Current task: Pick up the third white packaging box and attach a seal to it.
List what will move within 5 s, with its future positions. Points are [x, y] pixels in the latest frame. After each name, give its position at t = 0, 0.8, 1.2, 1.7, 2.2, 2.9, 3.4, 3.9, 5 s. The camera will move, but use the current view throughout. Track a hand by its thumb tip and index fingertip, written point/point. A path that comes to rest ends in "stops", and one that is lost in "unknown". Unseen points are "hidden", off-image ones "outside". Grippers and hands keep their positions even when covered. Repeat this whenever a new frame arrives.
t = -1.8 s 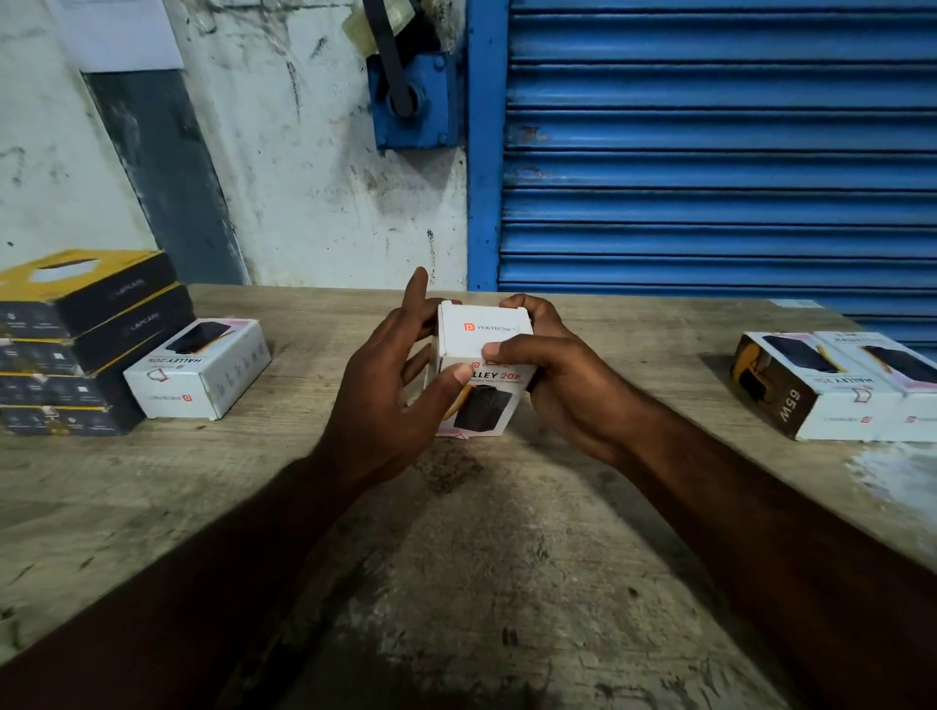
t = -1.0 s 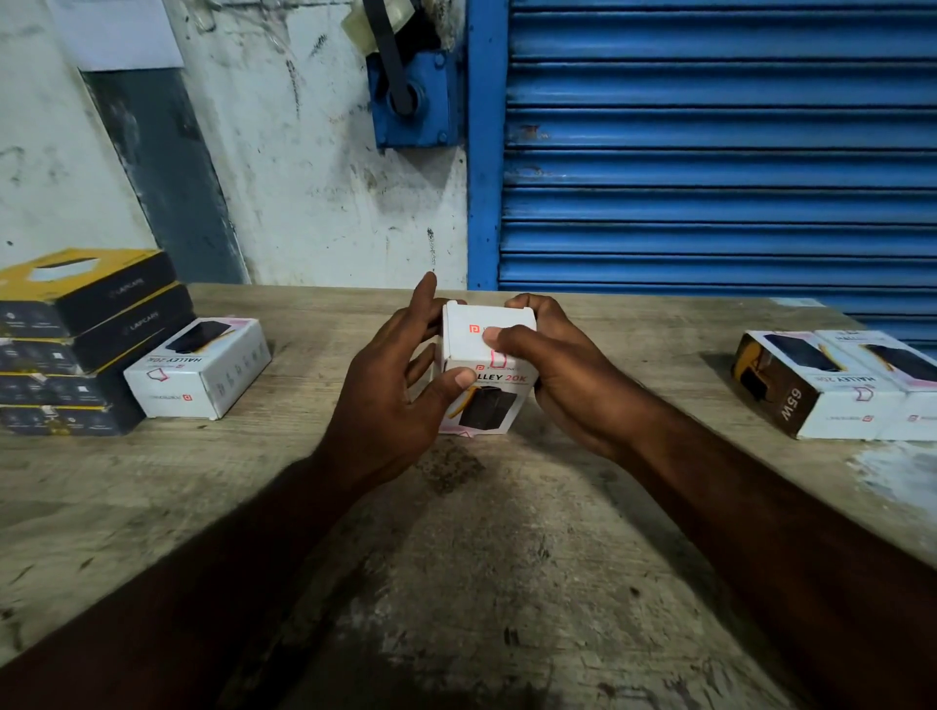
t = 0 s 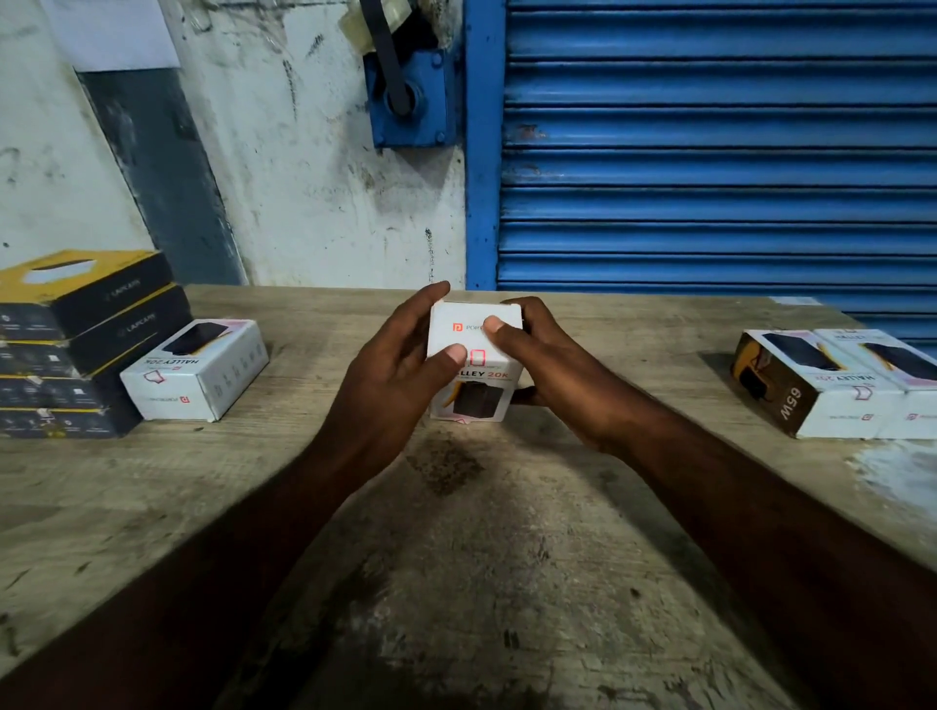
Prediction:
white Halley 20K power bank box: [474, 360] [467, 365] [467, 365] [467, 365] [467, 367] [467, 365] [469, 364] [465, 360] [472, 380]
left hand: [455, 350]/[444, 283] [435, 354]/[445, 300] [432, 352]/[447, 298] [444, 358]/[444, 293] [450, 353]/[443, 293] [432, 353]/[440, 295] [434, 342]/[433, 283] [441, 331]/[413, 274] [438, 345]/[415, 294]
right hand: [488, 315]/[481, 313] [464, 346]/[474, 325] [479, 330]/[478, 327] [471, 333]/[473, 321] [477, 329]/[472, 323] [469, 342]/[477, 320] [476, 327]/[476, 318] [464, 356]/[468, 307] [473, 335]/[468, 315]

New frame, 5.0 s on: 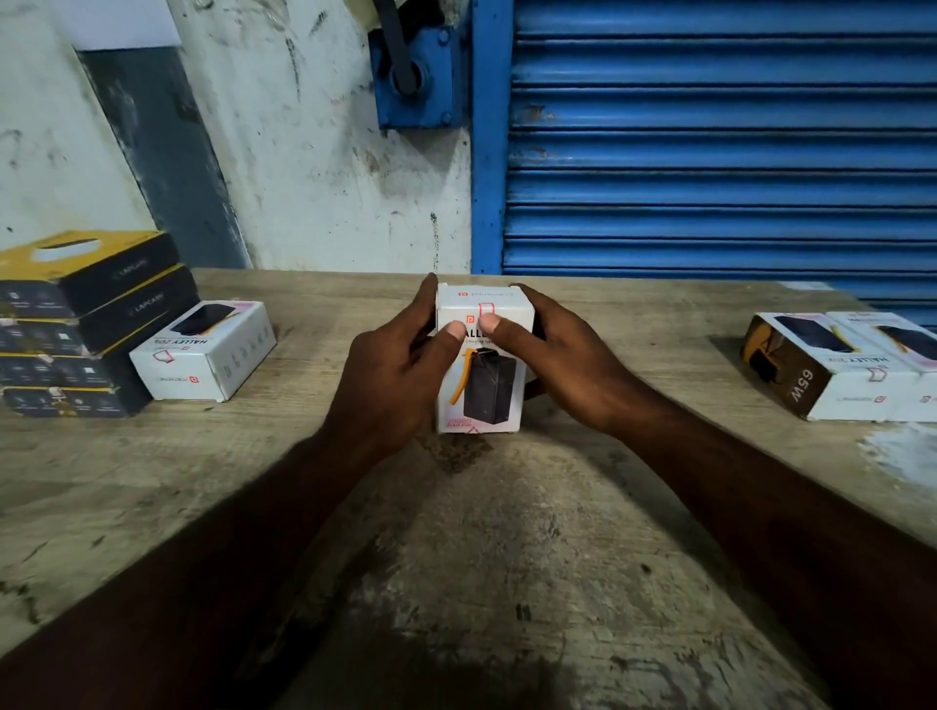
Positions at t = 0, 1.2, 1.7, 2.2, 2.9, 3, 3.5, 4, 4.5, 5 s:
white Halley 20K power bank box: [482, 360] [463, 334] [458, 331] [470, 319] [456, 310] [456, 311] [459, 317] [460, 321] [463, 327] [452, 320]
small red-bordered seal sticker: [473, 427] [470, 380] [464, 356] [478, 332] [475, 334] [474, 334] [476, 333] [481, 331] [487, 318] [485, 323]
left hand: [448, 324]/[424, 273] [426, 304]/[418, 309] [421, 302]/[415, 314] [445, 317]/[442, 315] [443, 312]/[413, 299] [443, 313]/[413, 300] [447, 315]/[420, 310] [445, 313]/[427, 315] [451, 319]/[422, 317] [443, 310]/[415, 314]
right hand: [484, 313]/[478, 294] [489, 339]/[499, 302] [470, 378]/[475, 303] [483, 356]/[489, 296] [470, 351]/[473, 324] [468, 354]/[473, 325] [473, 338]/[478, 326] [483, 328]/[490, 325] [486, 322]/[493, 305] [482, 325]/[484, 317]

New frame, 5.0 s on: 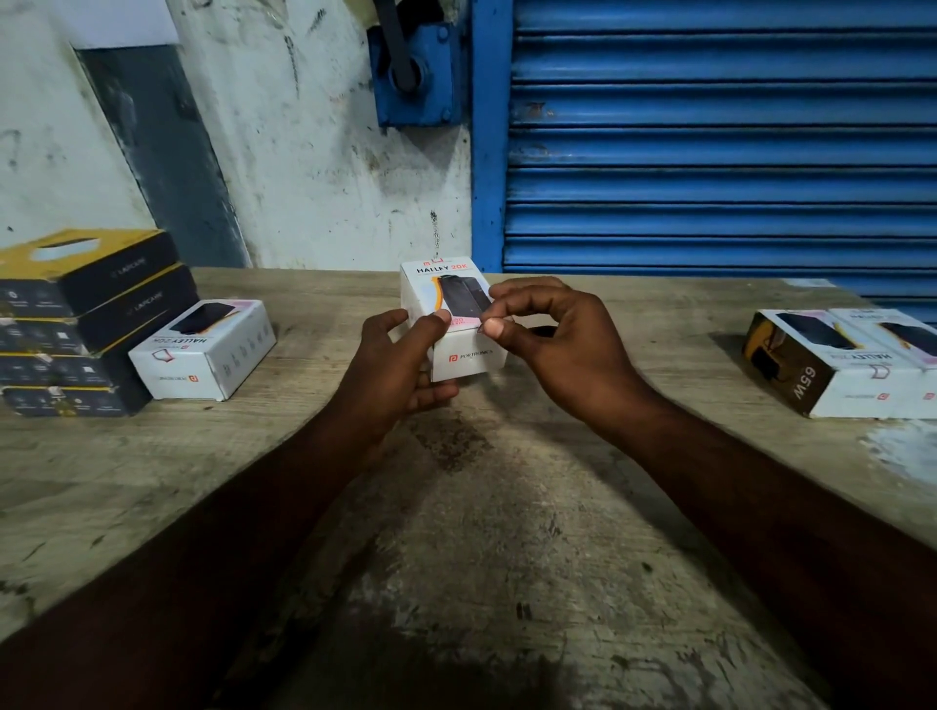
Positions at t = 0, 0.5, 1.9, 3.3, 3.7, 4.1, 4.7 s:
white Halley 20K power bank box: [452, 318] [454, 319] [461, 324] [465, 325] [467, 330] [469, 330] [463, 325]
small red-bordered seal sticker: [485, 321] [479, 333] [483, 333] [477, 337] [477, 340] [472, 329] [464, 323]
left hand: [442, 308]/[415, 313] [444, 312]/[419, 315] [450, 315]/[429, 319] [449, 317]/[437, 322] [447, 318]/[438, 325] [433, 309]/[453, 324] [456, 322]/[454, 316]
right hand: [482, 323]/[484, 315] [480, 341]/[475, 324] [482, 338]/[482, 324] [477, 348]/[483, 310] [478, 346]/[479, 306] [477, 342]/[475, 302] [478, 345]/[465, 302]

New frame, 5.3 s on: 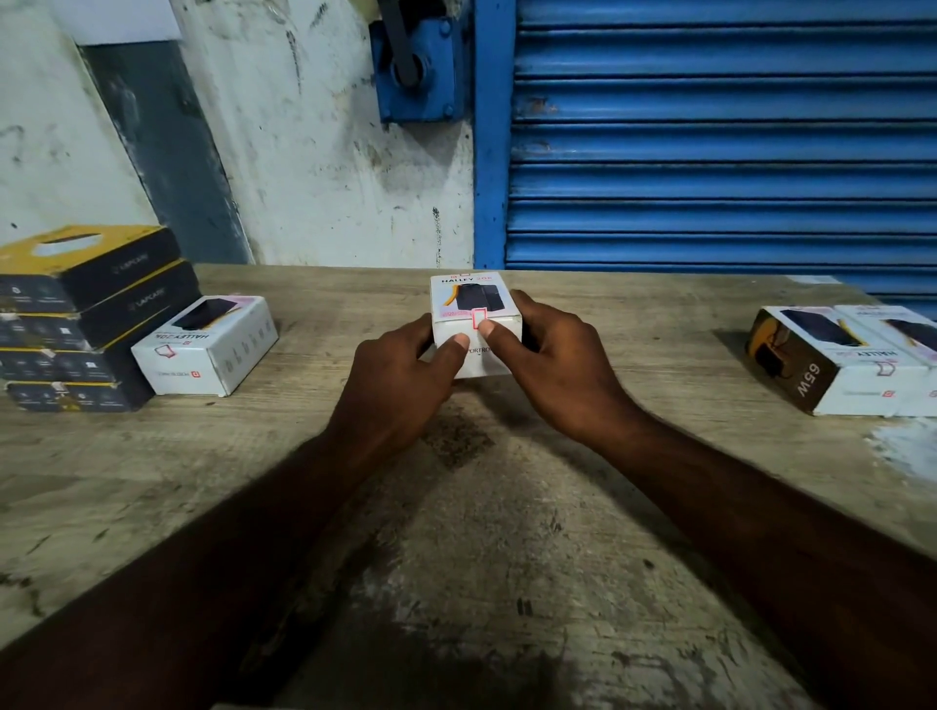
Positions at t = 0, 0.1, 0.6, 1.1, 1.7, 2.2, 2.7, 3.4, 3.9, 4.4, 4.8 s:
white Halley 20K power bank box: [474, 322] [472, 321] [471, 322] [467, 318] [477, 319] [475, 315] [474, 312] [473, 302] [472, 291] [475, 285] [475, 282]
left hand: [461, 328]/[462, 316] [463, 327]/[464, 315] [466, 322]/[465, 315] [454, 322]/[459, 308] [445, 326]/[463, 314] [428, 305]/[453, 318] [431, 313]/[448, 315] [439, 311]/[453, 301] [438, 307]/[449, 283] [447, 311]/[449, 278] [450, 315]/[448, 272]
right hand: [487, 322]/[476, 298] [491, 327]/[477, 300] [498, 331]/[478, 298] [482, 324]/[471, 290] [489, 316]/[480, 293] [488, 316]/[495, 270] [489, 321]/[488, 288] [490, 321]/[488, 292] [487, 322]/[489, 283] [490, 322]/[493, 294] [492, 314]/[524, 253]

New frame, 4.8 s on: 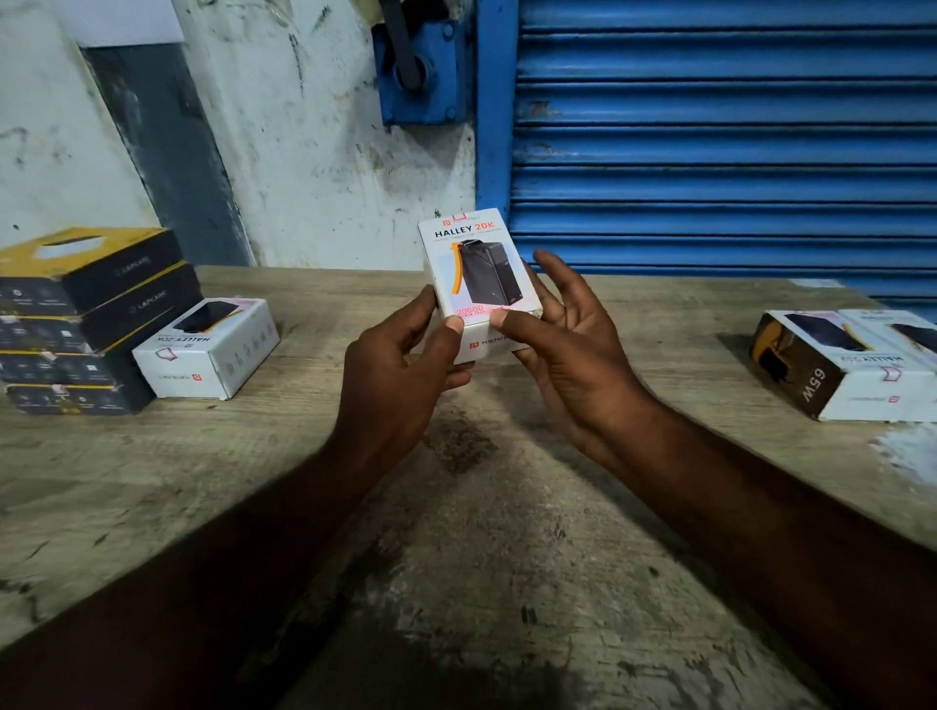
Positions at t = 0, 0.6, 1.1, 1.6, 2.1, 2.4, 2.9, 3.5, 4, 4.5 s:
white Halley 20K power bank box: [479, 285] [491, 288] [493, 291] [492, 294] [492, 301] [485, 289] [476, 289] [478, 286] [486, 286] [478, 286]
small red-bordered seal sticker: [498, 322] [501, 336] [500, 337] [499, 338] [499, 340] [487, 344] [473, 345] hidden hidden hidden
left hand: [453, 318]/[451, 275] [461, 331]/[443, 285] [455, 332]/[441, 285] [454, 331]/[443, 290] [460, 325]/[461, 286] [473, 323]/[476, 292] [456, 333]/[457, 289] [473, 336]/[462, 287] [453, 335]/[462, 278] [472, 333]/[462, 289]
right hand: [495, 318]/[527, 257] [499, 330]/[488, 288] [496, 329]/[489, 295] [496, 313]/[487, 301] [507, 312]/[490, 311] [509, 309]/[488, 296] [488, 336]/[486, 294] [503, 323]/[488, 289] [491, 334]/[495, 294] [506, 316]/[490, 289]

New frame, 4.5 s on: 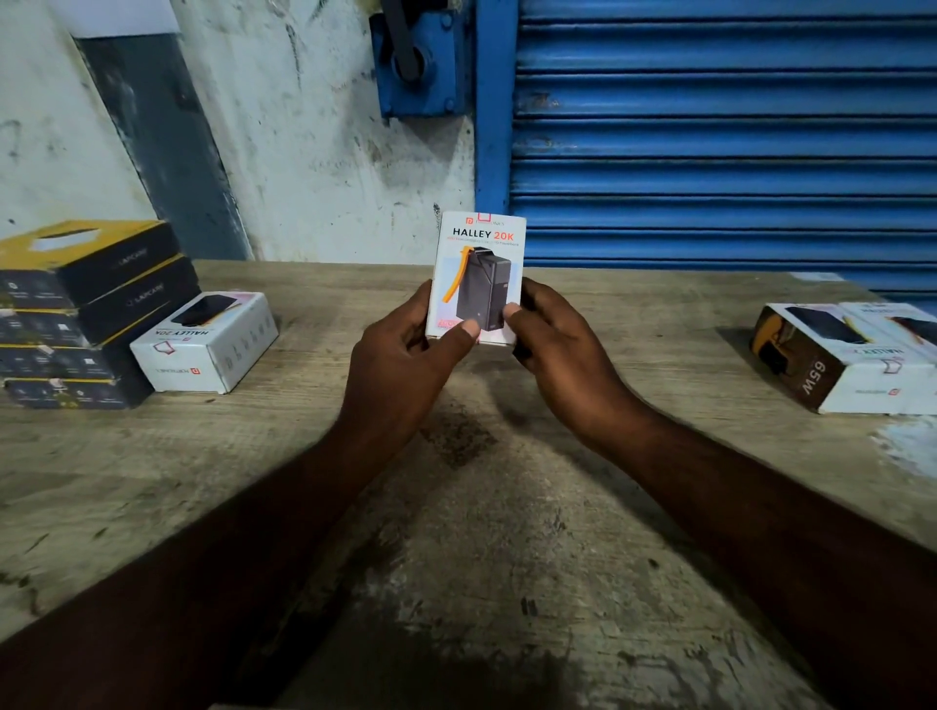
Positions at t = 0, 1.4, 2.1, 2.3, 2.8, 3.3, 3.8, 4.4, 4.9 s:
white Halley 20K power bank box: [477, 278] [476, 283] [468, 295] [471, 296] [487, 274] [469, 275] [479, 282] [509, 293] [628, 292]
small red-bordered seal sticker: hidden [479, 306] [466, 312] [472, 313] [478, 313] [483, 313] [488, 313] [518, 312] [638, 306]
left hand: [471, 325]/[461, 281] [460, 303]/[460, 256] [465, 315]/[451, 273] [467, 320]/[456, 275] [481, 332]/[463, 262] [472, 324]/[431, 272] [469, 325]/[443, 270] [489, 335]/[464, 292] [605, 325]/[579, 283]
right hand: [506, 308]/[490, 282] [497, 302]/[494, 250] [490, 332]/[491, 258] [490, 319]/[491, 252] [490, 321]/[520, 284] [498, 312]/[513, 289] [484, 346]/[509, 266] [518, 342]/[527, 274] [633, 339]/[651, 272]

